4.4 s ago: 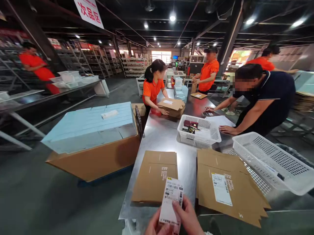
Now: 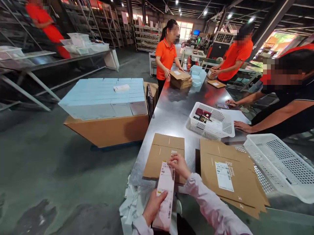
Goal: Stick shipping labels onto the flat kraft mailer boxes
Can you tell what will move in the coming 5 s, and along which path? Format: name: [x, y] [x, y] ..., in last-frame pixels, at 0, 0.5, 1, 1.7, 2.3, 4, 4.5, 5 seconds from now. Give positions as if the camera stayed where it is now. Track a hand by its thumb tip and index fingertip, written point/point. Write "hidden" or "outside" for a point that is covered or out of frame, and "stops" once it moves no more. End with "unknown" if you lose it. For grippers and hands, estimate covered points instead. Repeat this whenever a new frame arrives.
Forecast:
strip of white shipping labels: [164, 197] [154, 175] [147, 159] [170, 182] [160, 184] hidden [163, 167] [166, 182]
flat kraft mailer box: [164, 157] [164, 157] [164, 156] [230, 173] [230, 173] [230, 173] hidden hidden
flat kraft mailer box: hidden hidden hidden [163, 155] [163, 155] [164, 154] [227, 168] [227, 168]
right hand: [167, 163]/[169, 163] [155, 167]/[155, 155] [175, 158]/[177, 152] [168, 179]/[167, 172] [158, 175]/[161, 177] [175, 162]/[179, 158] [213, 175]/[224, 164] [166, 174]/[165, 174]

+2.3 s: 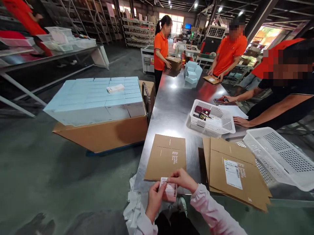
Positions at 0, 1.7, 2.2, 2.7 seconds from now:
strip of white shipping labels: [168, 190] hidden [170, 172] [175, 188]
flat kraft mailer box: [166, 157] [167, 157] [235, 167] [235, 167]
right hand: [165, 181]/[168, 183] [180, 164]/[182, 159] [222, 176]/[231, 164] [174, 180]/[172, 180]

